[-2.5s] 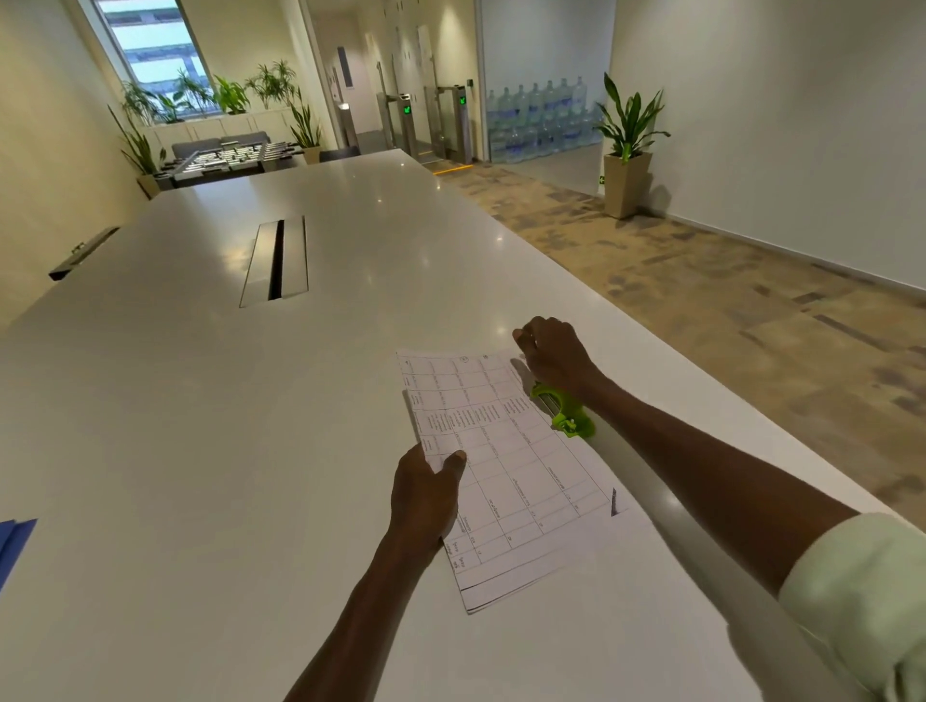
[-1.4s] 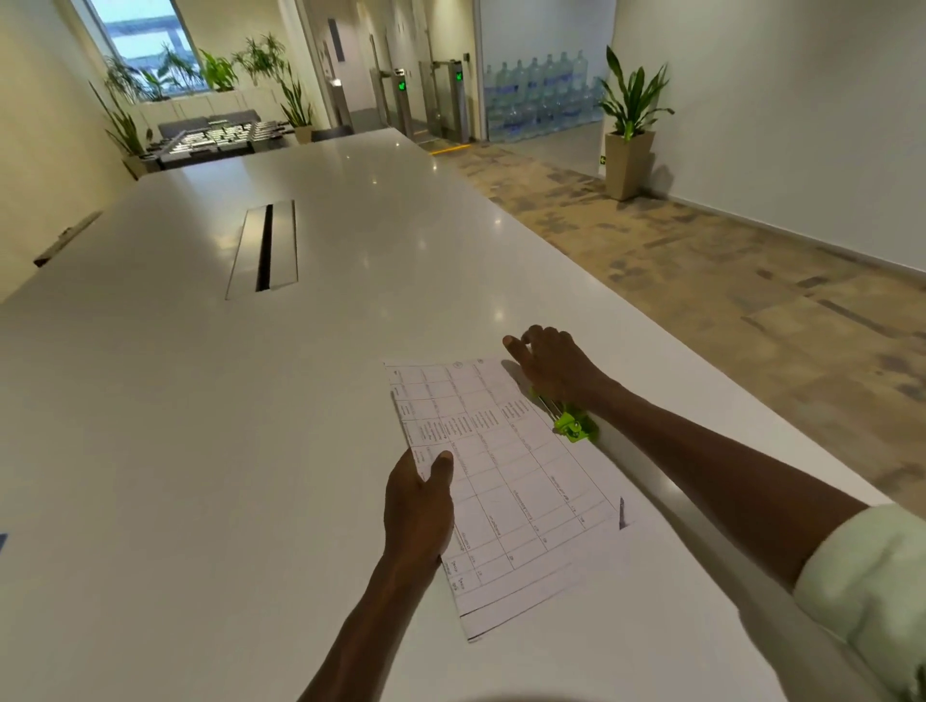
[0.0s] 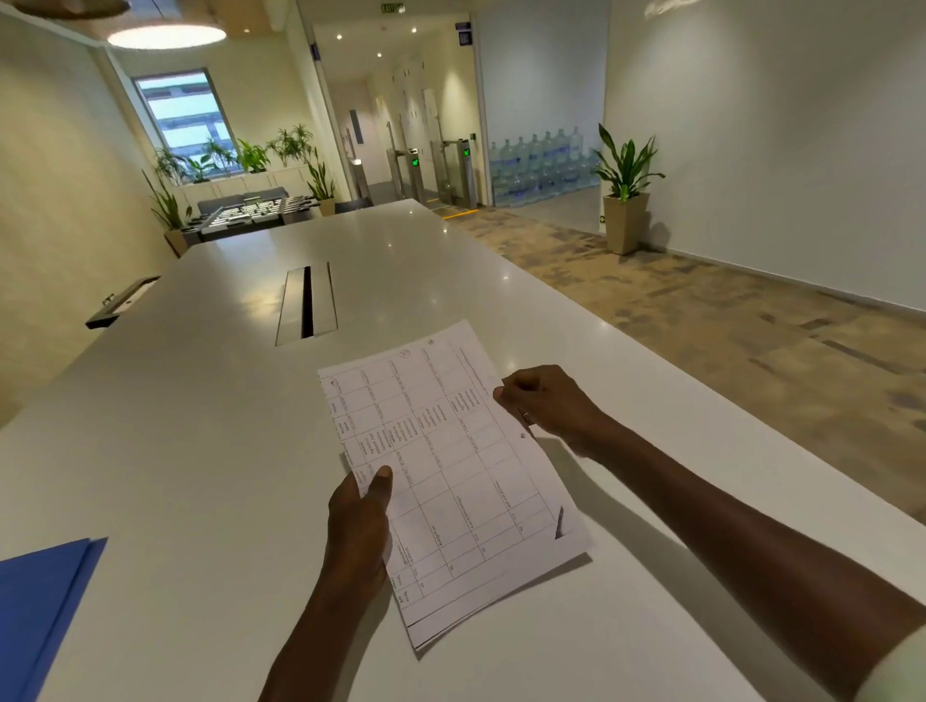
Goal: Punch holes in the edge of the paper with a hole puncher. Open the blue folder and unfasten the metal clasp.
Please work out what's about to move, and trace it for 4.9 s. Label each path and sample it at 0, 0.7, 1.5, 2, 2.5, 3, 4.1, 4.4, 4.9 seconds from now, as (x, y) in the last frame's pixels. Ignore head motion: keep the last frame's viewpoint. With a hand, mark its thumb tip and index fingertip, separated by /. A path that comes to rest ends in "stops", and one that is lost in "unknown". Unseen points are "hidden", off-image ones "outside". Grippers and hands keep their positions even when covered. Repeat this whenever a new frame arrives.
stapled white printed sheets: (441, 466) (379, 486) (391, 553) (389, 556) (386, 559) (358, 553) stops
blue ring binder: (36, 608) (36, 608) (36, 608) (36, 608) (36, 608) (36, 608) (36, 608) (132, 610) (115, 619)
left hand: (386, 470)/(385, 449) (308, 486)/(316, 462) (296, 557)/(301, 579) (295, 555)/(302, 565) (295, 557)/(289, 574) (279, 551)/(248, 520) outside outside outside
right hand: (500, 393)/(512, 412) (463, 440)/(463, 435) (465, 500)/(465, 512) (465, 501)/(467, 518) (462, 495)/(472, 519) (400, 467)/(406, 421) outside outside outside

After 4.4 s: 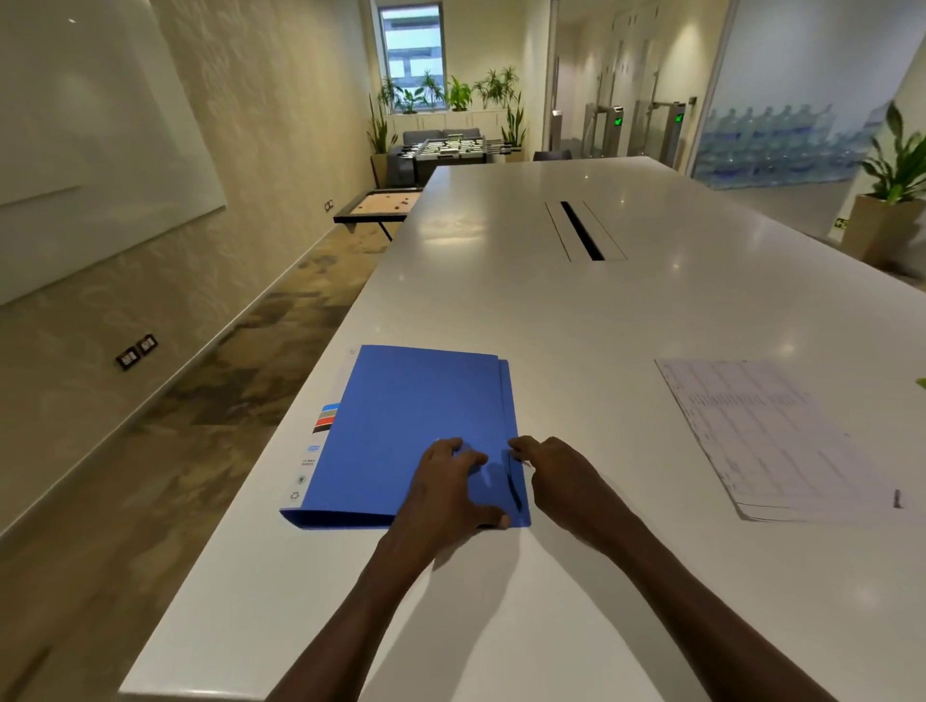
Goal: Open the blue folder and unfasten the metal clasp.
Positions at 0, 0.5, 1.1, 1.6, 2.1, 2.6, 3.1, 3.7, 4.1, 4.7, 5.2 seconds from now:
blue ring binder: (415, 431) (437, 430) (406, 430) (364, 452) (297, 446) (307, 451) (331, 448) (333, 441) (338, 440) (345, 443) (350, 443)
left hand: (509, 519)/(482, 446) (506, 516)/(492, 474) (494, 450)/(489, 447) (311, 354)/(310, 352) (92, 380)/(86, 373) (142, 507)/(134, 517) (242, 451)/(223, 432) (326, 441)/(330, 433) (330, 435)/(333, 436) (330, 434)/(331, 436) (326, 436)/(325, 435)
right hand: (543, 470)/(514, 436) (561, 467)/(515, 453) (532, 473)/(519, 478) (519, 465)/(516, 458) (550, 486)/(524, 465) (540, 474)/(524, 463) (506, 450)/(505, 456) (340, 426)/(342, 443) (342, 425)/(340, 446) (347, 425)/(339, 446) (353, 427)/(345, 448)

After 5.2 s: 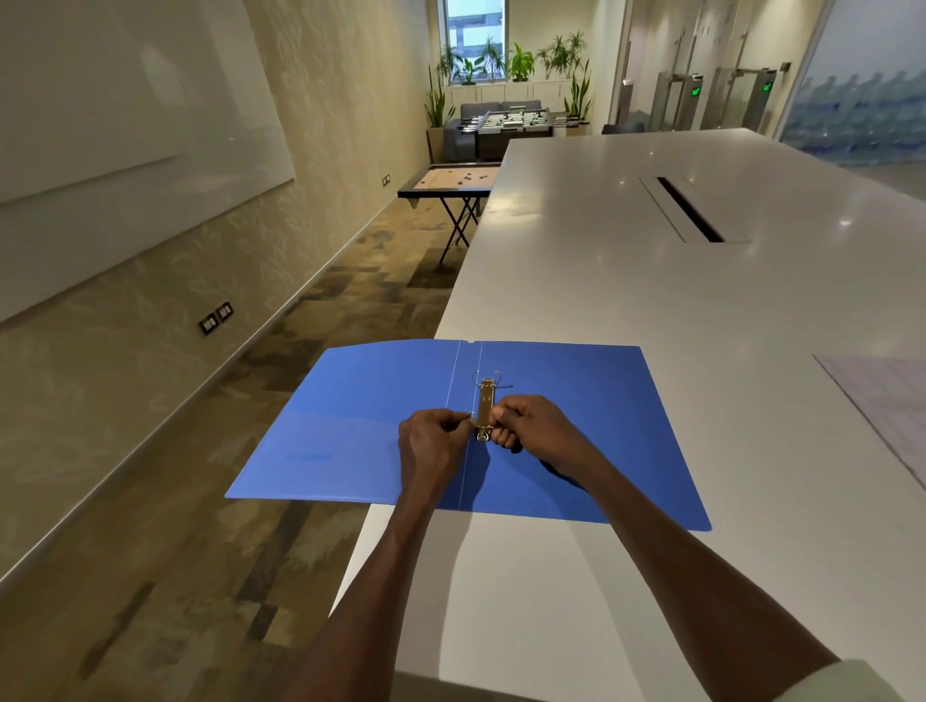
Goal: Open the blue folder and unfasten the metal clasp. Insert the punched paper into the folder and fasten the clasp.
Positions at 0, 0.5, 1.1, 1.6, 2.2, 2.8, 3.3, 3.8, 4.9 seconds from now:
stapled white printed sheets: (886, 402) (886, 402) (886, 402) (886, 402) outside outside outside outside outside
blue ring binder: (475, 424) (476, 423) (446, 417) stops
left hand: (470, 417)/(466, 415) (468, 408)/(472, 417) (579, 349)/(580, 360) (786, 374)/(780, 377) outside/(876, 399) (920, 404)/(921, 403) (923, 407)/(916, 409) outside (905, 287)/(893, 284)
right hand: (499, 409)/(492, 430) (508, 399)/(504, 420) (635, 373)/(635, 400) (876, 386)/(865, 392) outside outside outside outside outside

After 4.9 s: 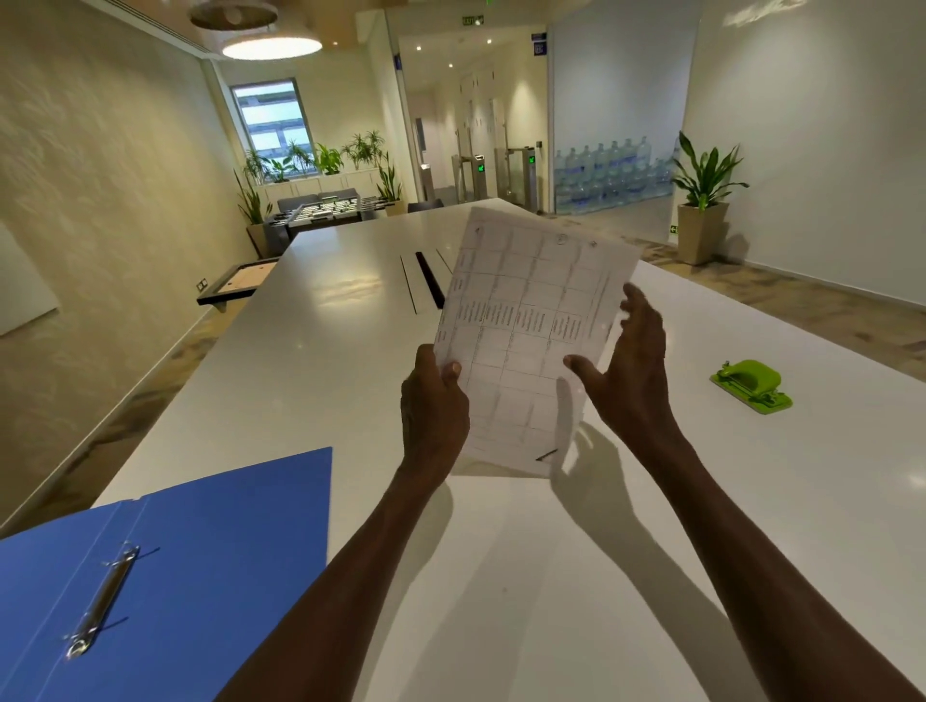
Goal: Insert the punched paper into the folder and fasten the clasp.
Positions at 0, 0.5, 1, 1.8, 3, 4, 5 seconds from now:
stapled white printed sheets: (524, 340) (511, 385) (497, 335) (510, 346) (300, 442) (156, 546) (162, 557)
left hand: (449, 358)/(445, 357) (478, 347)/(486, 340) (464, 344)/(353, 316) (451, 388)/(442, 378) (241, 467)/(249, 458) (100, 522)/(101, 544) (123, 540)/(91, 564)
right hand: (566, 356)/(626, 290) (532, 335)/(523, 294) (557, 329)/(566, 337) (558, 394)/(560, 378) (353, 434)/(364, 416) (201, 525)/(224, 498) (213, 529)/(239, 507)

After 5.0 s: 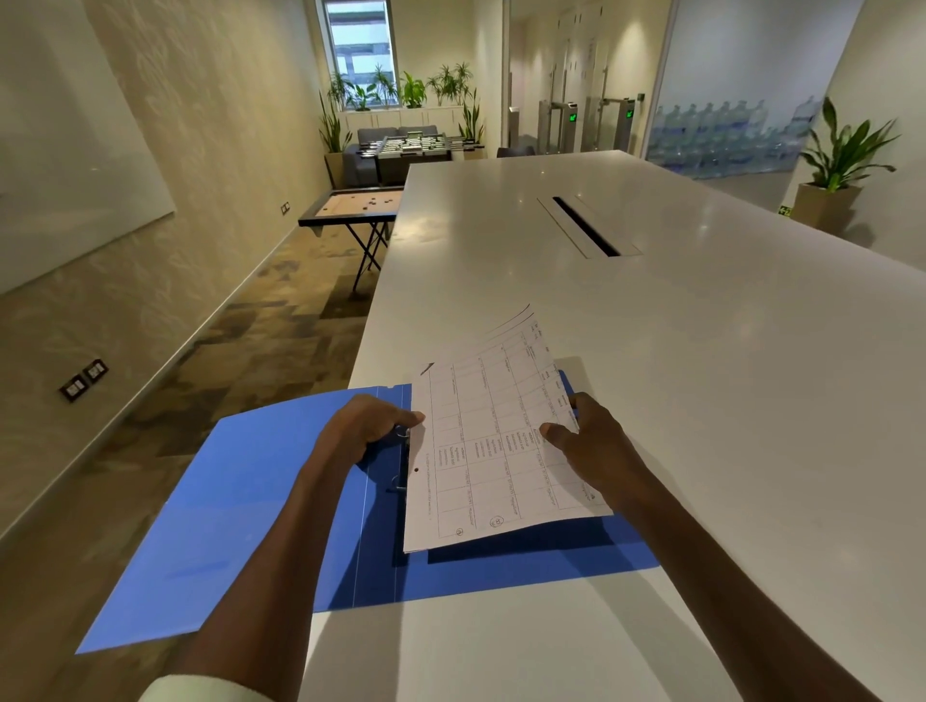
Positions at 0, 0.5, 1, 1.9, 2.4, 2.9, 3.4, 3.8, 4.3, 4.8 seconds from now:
stapled white printed sheets: (489, 437) (491, 441) (491, 445) (499, 446) (500, 456) stops
left hand: (423, 419)/(400, 434) (422, 419)/(415, 425) (415, 455)/(410, 460) (419, 470)/(411, 473) (426, 462)/(414, 467) (426, 458)/(408, 469) (400, 457)/(397, 473) (391, 471)/(395, 476) stops
right hand: (544, 420)/(553, 406) (545, 426)/(556, 413) (547, 432)/(558, 418) (548, 429)/(558, 414) (548, 435)/(558, 426) (547, 452)/(564, 441) (491, 446)/(486, 450) (433, 472)/(427, 482) stops

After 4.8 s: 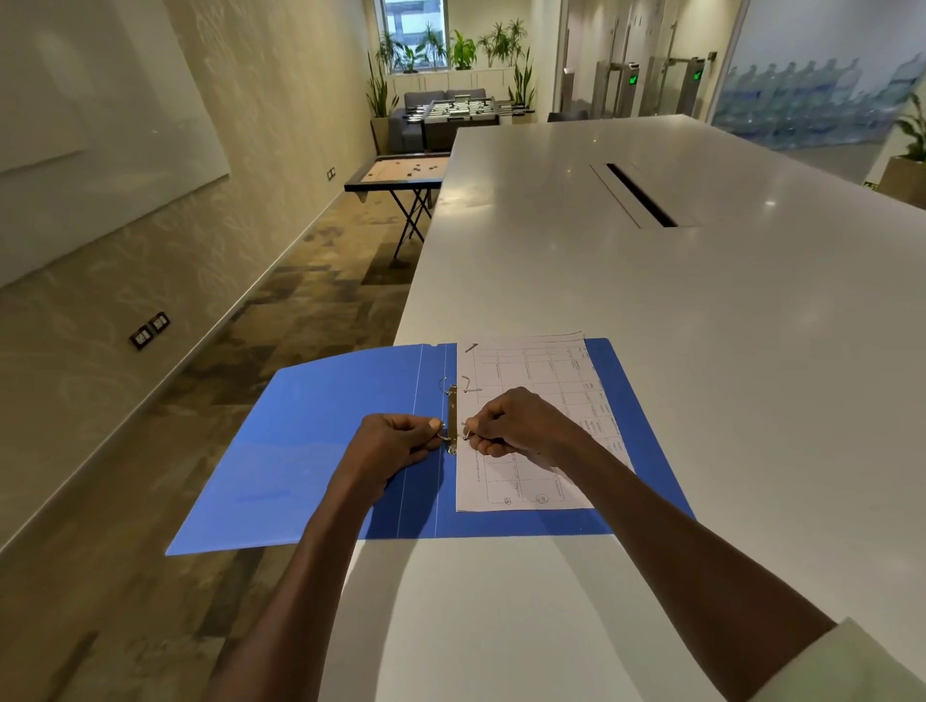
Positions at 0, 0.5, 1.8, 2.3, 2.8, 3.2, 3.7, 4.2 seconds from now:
stapled white printed sheets: (535, 418) (535, 418) (535, 418) (534, 412) (530, 415) (515, 417) stops
left hand: (437, 422)/(441, 426) (444, 421)/(449, 426) (544, 459)/(525, 427) (544, 459)/(527, 431) (545, 452)/(534, 435) (541, 394)/(546, 405) (548, 396)/(541, 399) (550, 405)/(550, 404)
right hand: (474, 428)/(472, 437) (466, 425)/(470, 433) (541, 479)/(624, 426) (545, 481)/(628, 429) (575, 422)/(590, 403) (515, 426)/(538, 391) (528, 428)/(548, 398) (547, 422)/(559, 391)

